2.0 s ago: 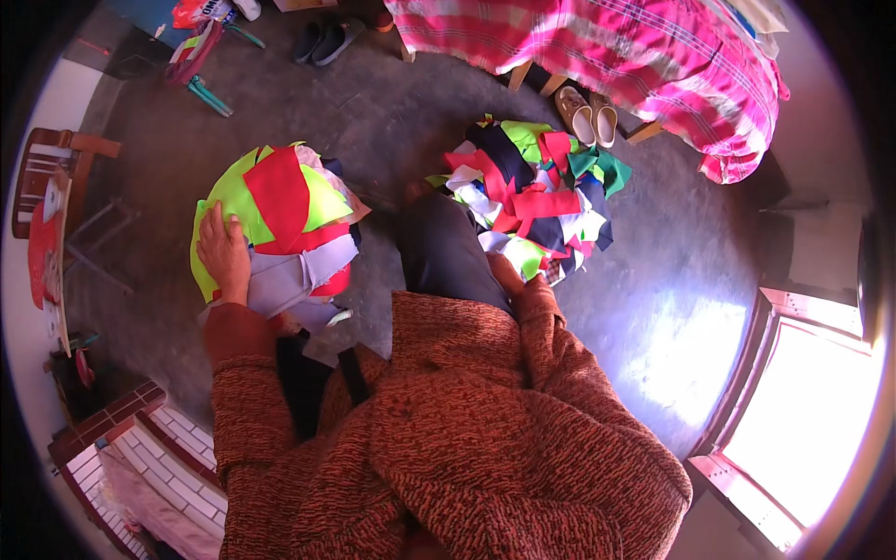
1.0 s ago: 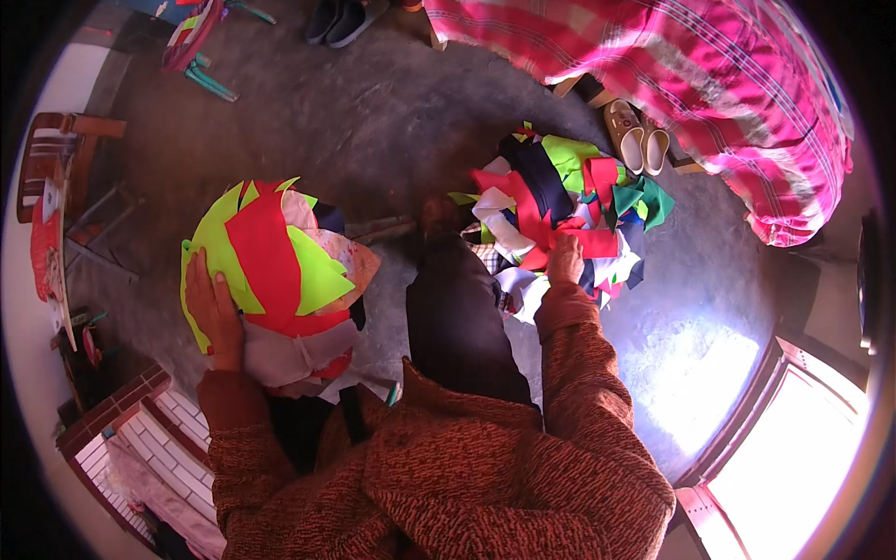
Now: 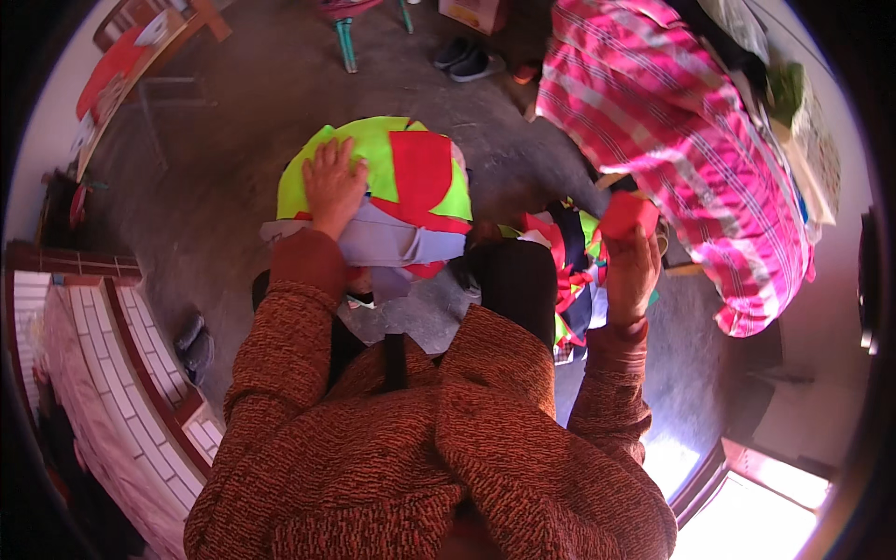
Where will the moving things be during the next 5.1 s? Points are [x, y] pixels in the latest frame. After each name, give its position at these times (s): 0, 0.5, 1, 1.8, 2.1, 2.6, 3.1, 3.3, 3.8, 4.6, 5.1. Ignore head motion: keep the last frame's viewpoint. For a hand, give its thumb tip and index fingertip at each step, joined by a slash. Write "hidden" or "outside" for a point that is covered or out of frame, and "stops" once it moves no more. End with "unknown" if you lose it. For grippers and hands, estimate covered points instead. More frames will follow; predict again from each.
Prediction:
red fabric scrap: [627, 217] [403, 147] [401, 157] stops
bunch of mixed fabric scraps: hidden hidden hidden hidden hidden hidden hidden hidden [577, 318] [588, 318] [622, 306]
neon green fabric scrap: hidden hidden hidden hidden hidden hidden hidden hidden hidden [600, 312] [631, 302]
right hand: [645, 232]/[636, 220] [438, 146]/[435, 139] [440, 190]/[463, 159] [573, 312]/[572, 309] [542, 321]/[553, 306] [551, 317]/[560, 312] [556, 311]/[581, 309] [563, 312]/[579, 307] [570, 294]/[587, 308] [610, 321]/[608, 323] [656, 311]/[646, 294]

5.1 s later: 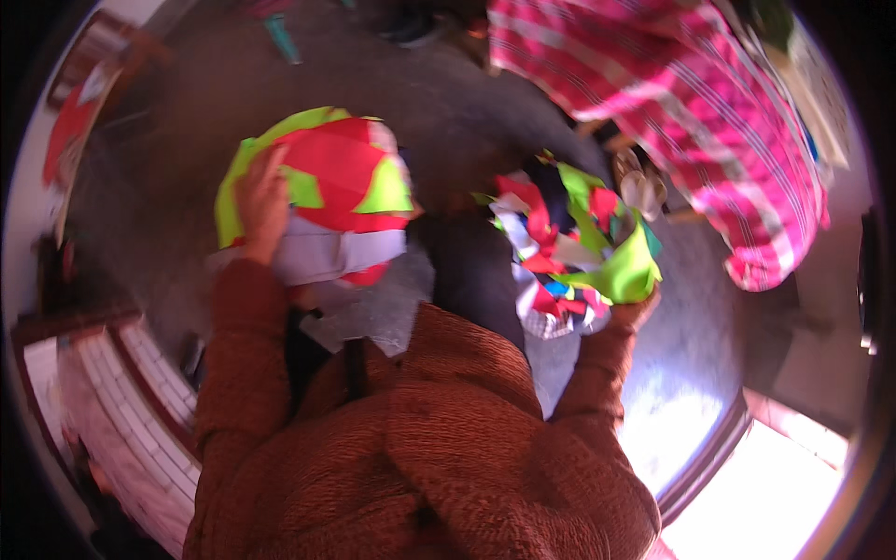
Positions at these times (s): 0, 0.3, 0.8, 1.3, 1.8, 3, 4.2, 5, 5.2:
bunch of mixed fabric scraps: [616, 273] [618, 291] [510, 295] [481, 284] [484, 287] [485, 271] [459, 274] [464, 272] [453, 275]
neon green fabric scrap: [626, 269] [633, 290] [516, 281] [465, 281] [477, 280] [467, 257] [278, 168] [269, 173] [260, 179]
left hand: [277, 175]/[285, 145] [290, 171]/[289, 143] [286, 186]/[262, 157] [412, 309]/[407, 281] [433, 314]/[441, 299] [416, 279]/[430, 267] [234, 188]/[249, 173] [252, 193]/[231, 163] [241, 206]/[213, 187]
right hand: [655, 278]/[643, 258] [597, 274]/[634, 242] [535, 254]/[487, 217] [504, 242]/[464, 235] [509, 241]/[469, 226] [498, 252]/[479, 221] [464, 264]/[458, 232] [473, 256]/[469, 228] [469, 259]/[463, 226]

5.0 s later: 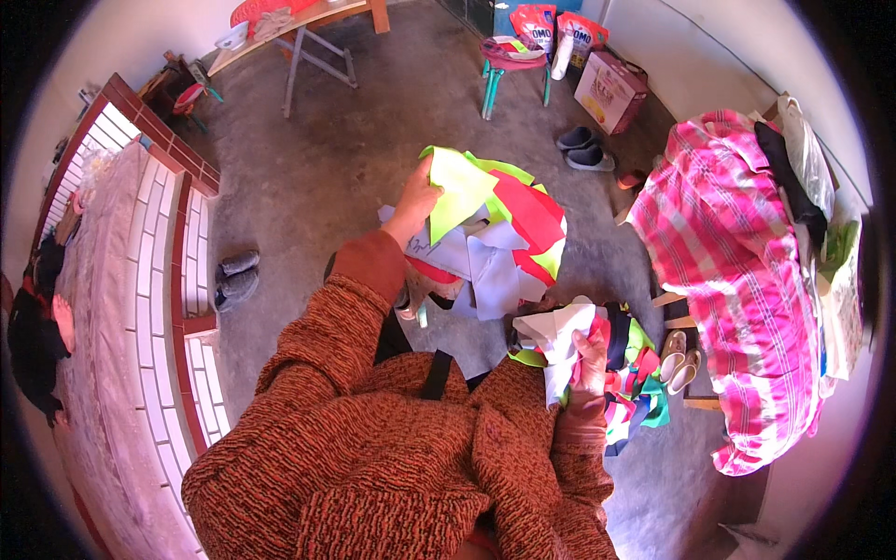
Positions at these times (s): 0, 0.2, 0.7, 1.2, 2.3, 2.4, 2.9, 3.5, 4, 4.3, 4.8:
lavender fabric scrap: [497, 277] [497, 277] [497, 277] [497, 279] [488, 267] [486, 264] [467, 237] stops
left hand: [443, 191]/[440, 158] [427, 193]/[415, 162] [491, 246]/[494, 233] [488, 244]/[488, 235] [484, 219]/[478, 211] [482, 214]/[475, 207] [405, 179]/[388, 163] [458, 226]/[442, 195] [547, 314]/[549, 309] [543, 310]/[548, 319] [542, 286]/[548, 278]

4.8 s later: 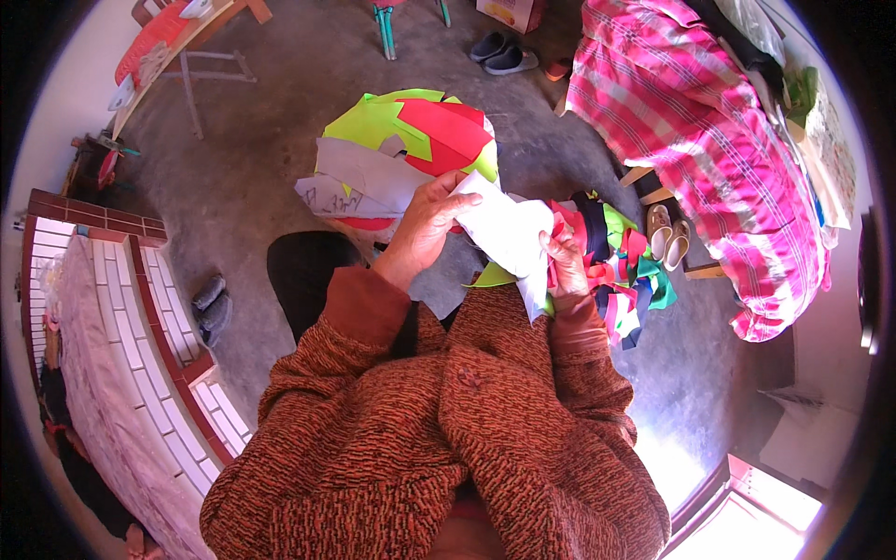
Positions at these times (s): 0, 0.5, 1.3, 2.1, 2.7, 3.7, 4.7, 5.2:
bunch of mixed fabric scraps: [535, 249] [550, 244] [544, 241] [556, 256] [548, 248] stops
long white fabric strip: [505, 230] [519, 231] [500, 196] [506, 168] [464, 81] [460, 7] [397, 146] [406, 146]
small white fabric scrap: hidden hidden [469, 239] [481, 224] [495, 239] stops
light grey fabric scrap: hidden [529, 198] [540, 225] [555, 230] [546, 228] stops
red scrap with navy edge: hidden hidden [556, 244] [570, 264] [563, 259] stops
left hand: [477, 196]/[484, 186] [485, 203]/[490, 186] [458, 120]/[460, 110] [442, 90]/[442, 83] outside outside [306, 122]/[297, 117] [409, 157]/[401, 130]
right hand: [541, 233]/[541, 216] [565, 231]/[562, 218] [567, 230]/[569, 225] [597, 253]/[575, 230] [584, 247]/[575, 236] [583, 243]/[576, 229] [579, 234]/[574, 225] [581, 238]/[579, 232]

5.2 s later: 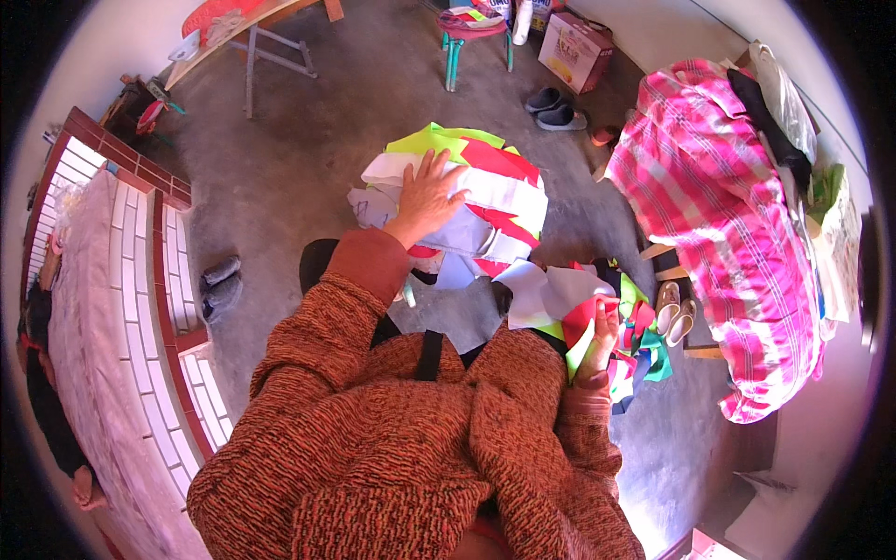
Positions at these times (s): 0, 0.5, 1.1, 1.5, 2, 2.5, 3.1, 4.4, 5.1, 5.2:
small white fabric scrap: [526, 293] [524, 291] [528, 309] [530, 306] [497, 224] [498, 139] [467, 154] stops
light grey fabric scrap: [570, 288] [573, 289] [573, 290] [573, 292] [572, 294] [571, 293] [569, 292] [573, 290] [557, 283] [553, 276]
left hand: [461, 193]/[459, 167] [467, 202]/[463, 171] [526, 278]/[544, 259] [530, 277]/[531, 270] [484, 208]/[493, 205] [488, 127]/[492, 127] [456, 179]/[447, 145] [546, 295]/[540, 280] [528, 262]/[526, 260] [524, 250]/[518, 250]

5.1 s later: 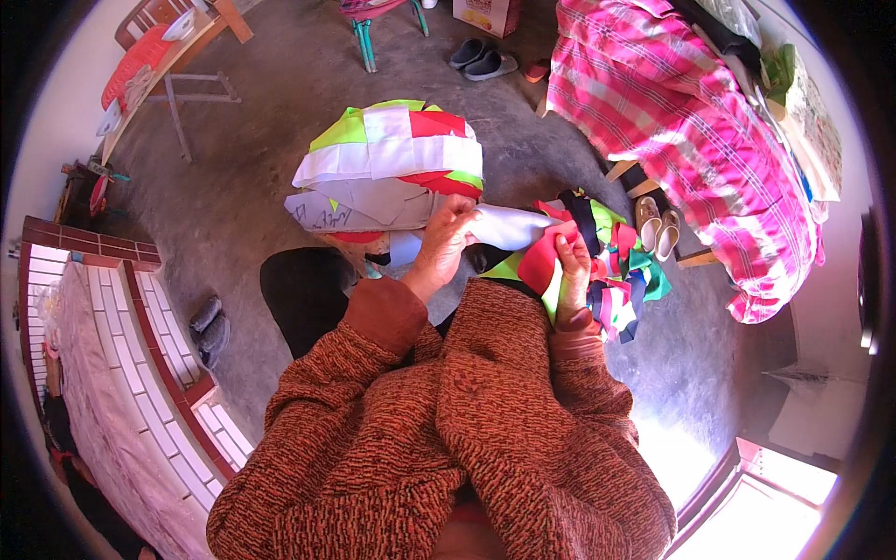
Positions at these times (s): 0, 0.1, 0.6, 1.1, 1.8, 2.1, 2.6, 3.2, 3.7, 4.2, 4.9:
bunch of mixed fabric scraps: [539, 262] [538, 262] [537, 264] [538, 260] [537, 262] [538, 259] [541, 264] [517, 270] [526, 264] stops
light grey fabric scrap: [507, 227] [499, 221] [460, 133] [428, 139] [431, 138] [420, 140] stops
red scrap with navy edge: [540, 260] [540, 260] [538, 260] [537, 258] [539, 260] [537, 256] [537, 250] [483, 219] [363, 114] [357, 151] [351, 149]
left hand: [475, 214]/[472, 213] [465, 204]/[460, 205] [436, 130]/[430, 129] [408, 155]/[396, 150] [438, 174]/[433, 146] [462, 183]/[453, 154] [526, 247]/[517, 239] [470, 201]/[463, 203] [338, 118]/[337, 118] [348, 163]/[334, 157] [375, 178]/[363, 164]
right hand: [561, 236]/[562, 226] [560, 237]/[561, 226] [561, 237]/[558, 232] [558, 236]/[557, 232] [557, 241]/[560, 231] [557, 238]/[557, 228] [557, 236]/[553, 224] [512, 282]/[527, 237] [521, 272]/[535, 235] [521, 270]/[537, 236] [529, 260]/[534, 249]

